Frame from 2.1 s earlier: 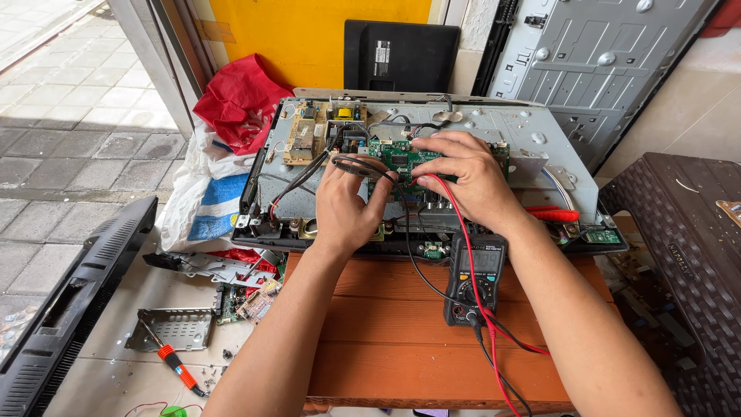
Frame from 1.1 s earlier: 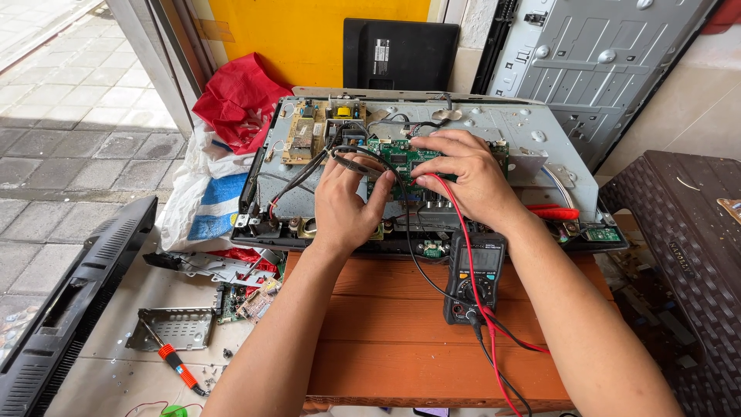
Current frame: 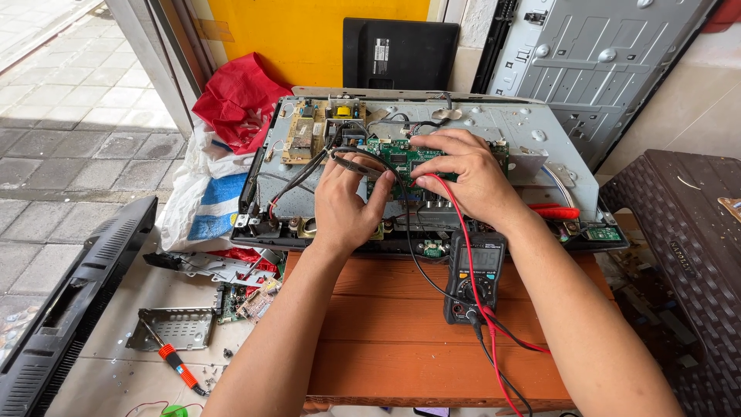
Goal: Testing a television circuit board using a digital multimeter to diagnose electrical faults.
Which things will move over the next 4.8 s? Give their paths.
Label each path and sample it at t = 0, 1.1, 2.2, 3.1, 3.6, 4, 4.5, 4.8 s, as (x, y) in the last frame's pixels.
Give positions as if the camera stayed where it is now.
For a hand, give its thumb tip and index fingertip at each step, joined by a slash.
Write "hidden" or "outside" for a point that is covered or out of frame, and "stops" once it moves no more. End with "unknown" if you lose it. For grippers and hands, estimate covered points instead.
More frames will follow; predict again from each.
black multimeter probe: (354, 164) (362, 173) (370, 180) stops
red multimeter probe: (425, 175) (439, 166) (437, 170) stops
left hand: (389, 171)/(381, 176) (400, 177)/(394, 178) stops
right hand: (418, 177)/(414, 176) (431, 166)/(428, 166) (428, 171)/(426, 171) stops

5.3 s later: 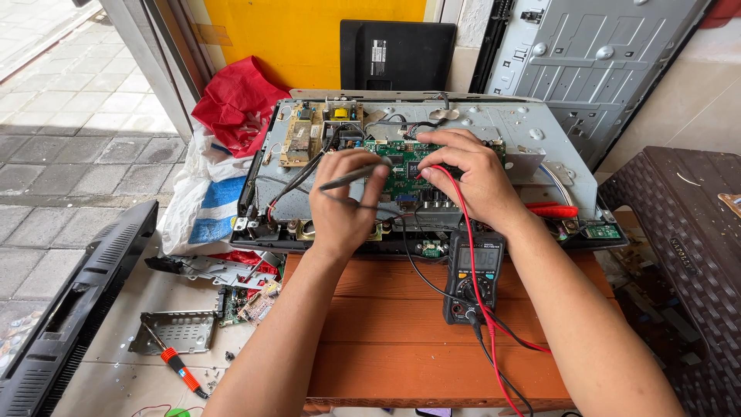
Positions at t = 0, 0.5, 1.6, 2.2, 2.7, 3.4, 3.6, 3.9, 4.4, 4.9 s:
black multimeter probe: (354, 175) (342, 167) (385, 194) stops
red multimeter probe: (432, 168) (432, 162) (434, 148) (428, 150) (430, 153) (424, 148) (424, 147) (456, 121) (422, 137) (424, 138)
left hand: (385, 165)/(380, 161) (361, 155)/(357, 150) (401, 178)/(400, 163) stops
right hand: (425, 168)/(421, 167) (425, 164)/(421, 161) (432, 154)/(426, 146) (430, 152)/(427, 146) (435, 154)/(429, 150) (428, 148)/(425, 144) (427, 149)/(424, 143) (458, 122)/(457, 116) (423, 136)/(417, 131) (424, 139)/(422, 134)

